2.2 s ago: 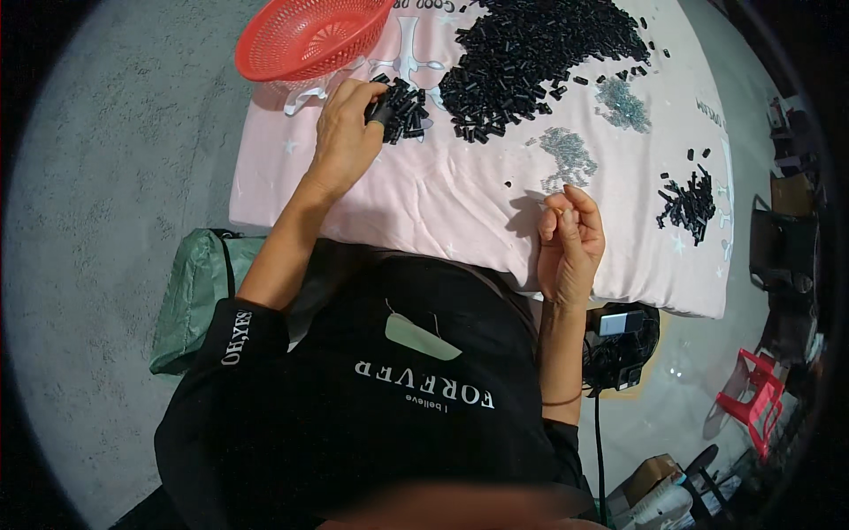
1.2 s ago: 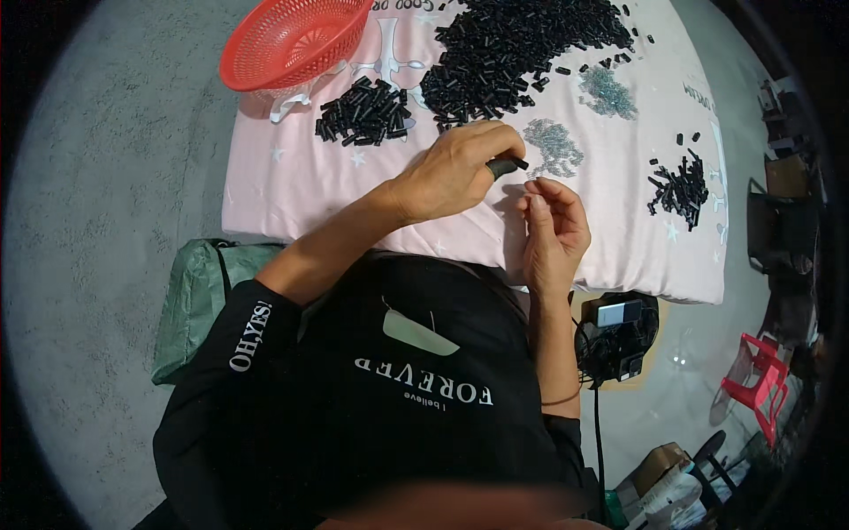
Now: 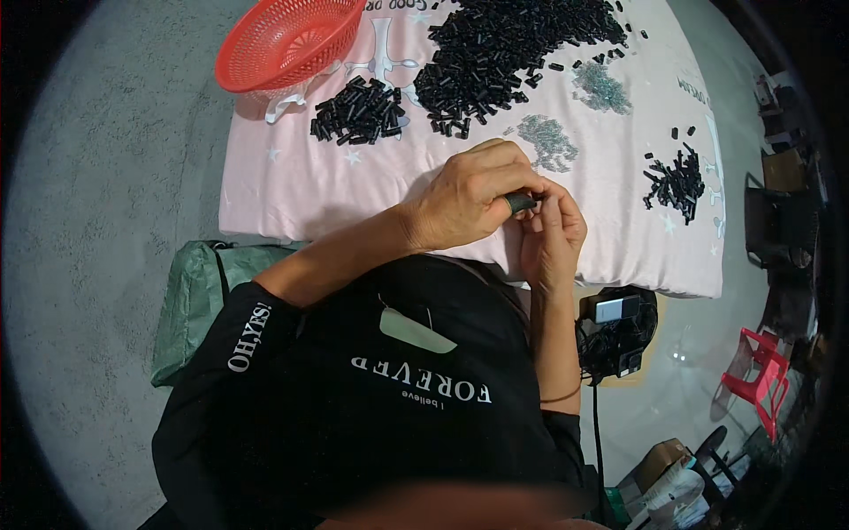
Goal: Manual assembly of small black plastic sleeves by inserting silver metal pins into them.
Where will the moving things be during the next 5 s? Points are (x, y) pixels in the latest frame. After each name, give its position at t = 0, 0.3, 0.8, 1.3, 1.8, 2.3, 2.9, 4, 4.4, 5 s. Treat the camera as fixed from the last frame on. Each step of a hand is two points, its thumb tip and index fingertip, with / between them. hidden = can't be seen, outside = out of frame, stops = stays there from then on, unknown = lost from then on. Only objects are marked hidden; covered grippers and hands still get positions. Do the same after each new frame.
small black plastic sleeve: (537, 197) (533, 195) (541, 188) (549, 186) (554, 187) (555, 186) hidden (543, 181) (534, 181) (534, 181)
left hand: (509, 191)/(538, 185) (498, 189)/(530, 183) (494, 144)/(511, 137) (485, 131)/(513, 126) (483, 130)/(509, 125) (491, 136)/(508, 137) (498, 137)/(523, 133) (504, 165)/(537, 153) (505, 182)/(542, 168) (507, 187)/(517, 178)
right hand: (547, 197)/(536, 178) (525, 200)/(523, 173) (541, 197)/(543, 179) (551, 194)/(552, 177) (557, 195)/(559, 177) (556, 195)/(559, 178) unknown

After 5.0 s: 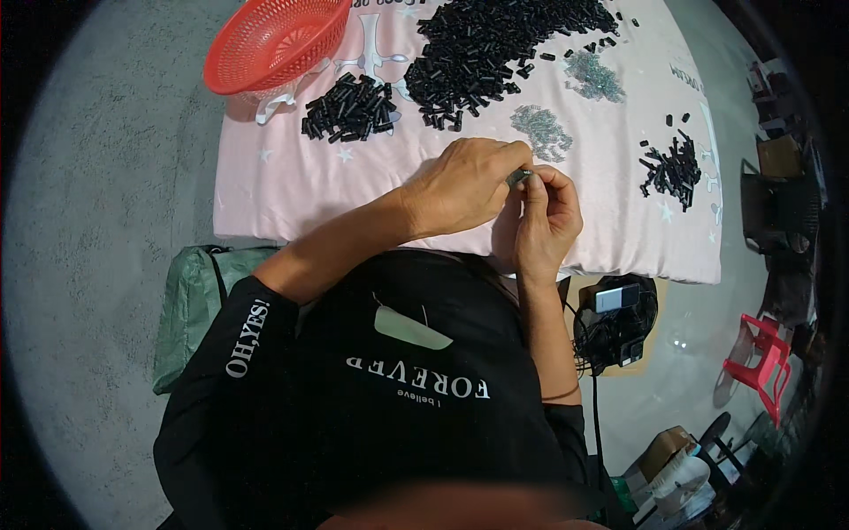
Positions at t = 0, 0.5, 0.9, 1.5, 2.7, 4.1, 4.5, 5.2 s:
small black plastic insert: hidden hidden hidden hidden hidden (522, 164) (530, 176) (527, 192)
left hand: (502, 179)/(512, 169) (508, 175)/(523, 164) (523, 167)/(533, 155) (513, 158)/(528, 151) (458, 106)/(475, 102) (495, 164)/(513, 152) (500, 174)/(521, 166) (492, 191)/(512, 189)
right hand: (532, 177)/(532, 173) (535, 174)/(531, 170) (536, 174)/(532, 168) (550, 179)/(550, 170) (551, 182)/(544, 170) (546, 181)/(545, 169) (545, 182)/(542, 170) (538, 189)/(535, 180)

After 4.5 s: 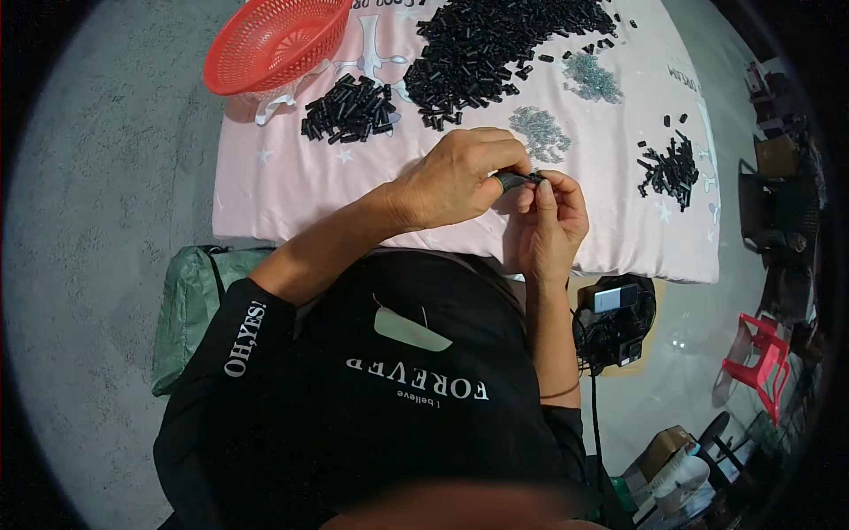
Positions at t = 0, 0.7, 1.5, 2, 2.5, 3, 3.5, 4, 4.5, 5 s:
small black plastic sleeve: (537, 178) (531, 189) (534, 195) (530, 198) (514, 188) hidden hidden hidden hidden hidden
small black plastic sleeve: hidden (459, 139) (459, 139) (459, 139) (459, 139) (459, 139) (462, 141) (501, 196) (519, 181) (519, 182)
small black plastic insert: (529, 176) (526, 193) (528, 198) (527, 203) hidden hidden hidden hidden hidden hidden
left hand: (499, 175)/(520, 167) (491, 191)/(512, 190) (502, 192)/(530, 181) (498, 198)/(548, 187) (484, 188)/(515, 181) (342, 111)/(353, 90) (435, 140)/(460, 134) (486, 196)/(497, 183) (441, 120)/(460, 111) (455, 144)/(475, 137)
right hand: (544, 182)/(541, 171) (537, 190)/(533, 181) (544, 198)/(547, 175) (539, 197)/(550, 170) (530, 199)/(540, 170) (533, 190)/(534, 169) (533, 192)/(532, 179) (508, 196)/(509, 185) (526, 189)/(527, 175) (525, 190)/(530, 172)

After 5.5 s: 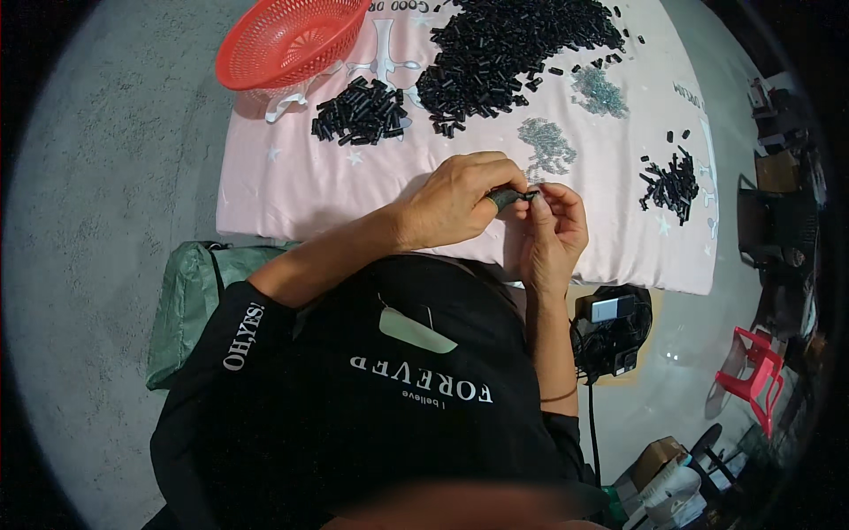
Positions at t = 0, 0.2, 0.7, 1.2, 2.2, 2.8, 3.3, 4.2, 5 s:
small black plastic sleeve: (532, 195) (531, 196) (532, 194) (535, 192) (531, 197) (566, 200) (565, 195) (547, 190) (548, 189)
left hand: (504, 195)/(519, 186) (500, 194)/(516, 187) (502, 189)/(517, 178) (500, 186)/(519, 175) (503, 196)/(515, 186) (487, 164)/(506, 157) (513, 155)/(526, 151) (520, 180)/(534, 175) (474, 153)/(491, 152)
right hand: (537, 197)/(541, 184) (536, 201)/(542, 186) (531, 204)/(536, 185) (537, 202)/(538, 187) (540, 197)/(529, 188) (568, 206)/(571, 196) (567, 202)/(570, 190) (551, 195)/(545, 183) (553, 193)/(548, 182)

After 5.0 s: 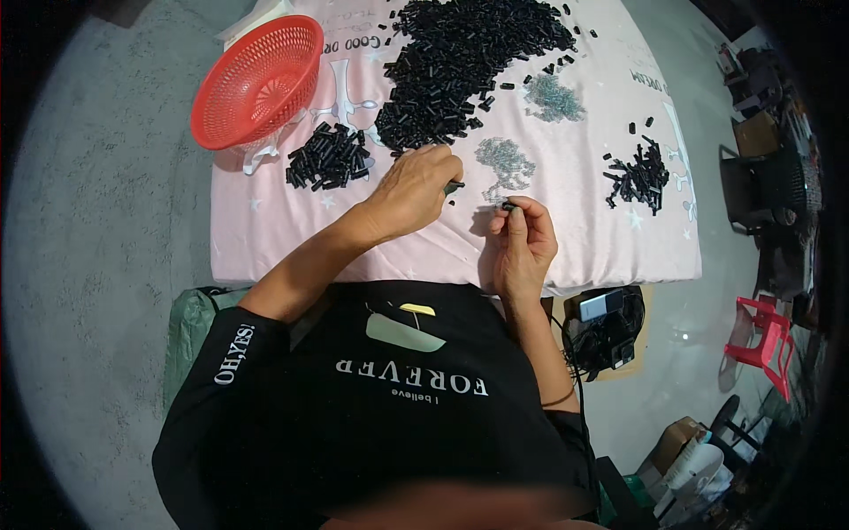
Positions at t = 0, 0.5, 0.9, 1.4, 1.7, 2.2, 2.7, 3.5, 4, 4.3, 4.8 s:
small black plastic sleeve: (508, 207) (508, 208) (507, 212) (508, 216) (508, 218) (507, 215) (505, 220) (503, 224) (500, 228) (499, 230) (474, 208)
left hand: (436, 182)/(452, 178) (477, 212)/(489, 203) (461, 215)/(488, 211) (475, 221)/(495, 222) (470, 216)/(493, 215) (471, 220)/(492, 217) (464, 226)/(491, 228) (474, 227)/(513, 211) (474, 231)/(517, 221) (472, 233)/(519, 220) (448, 216)/(471, 203)
right hand: (516, 209)/(510, 198) (516, 211)/(510, 200) (515, 213)/(508, 203) (516, 218)/(509, 205) (515, 218)/(507, 208) (514, 215)/(510, 202) (515, 220)/(515, 211) (510, 221)/(517, 201) (509, 224)/(517, 201) (508, 227)/(516, 205) (494, 227)/(503, 194)

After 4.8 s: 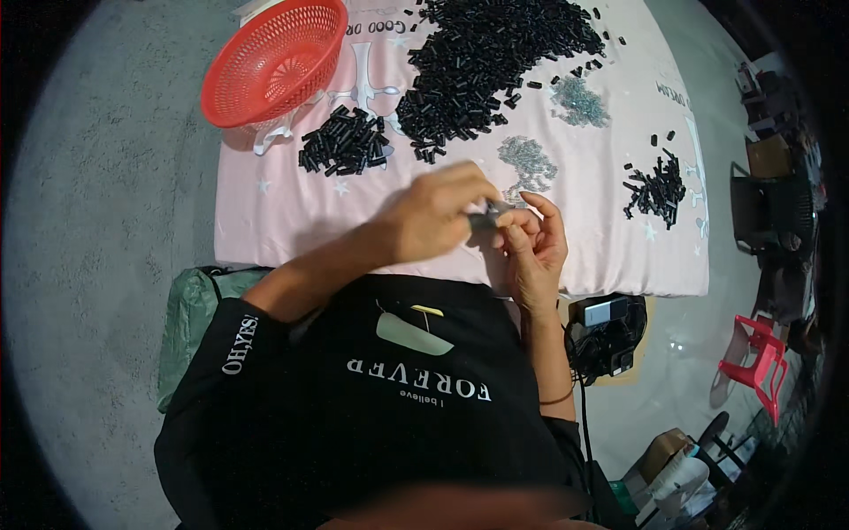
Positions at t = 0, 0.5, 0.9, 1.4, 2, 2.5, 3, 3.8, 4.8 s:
left hand: (466, 213)/(491, 201) (361, 136)/(375, 115) (446, 134)/(466, 133) (482, 196)/(494, 188) (479, 191)/(492, 192) (487, 201)/(507, 201) (488, 204)/(507, 195) (496, 158)/(524, 143) (469, 123)/(479, 119)
right hand: (512, 228)/(522, 195) (514, 224)/(516, 203) (485, 238)/(486, 227) (525, 229)/(525, 220) (550, 222)/(548, 207) (564, 216)/(573, 197) (562, 211)/(581, 187) (555, 205)/(565, 181) (483, 222)/(473, 208)

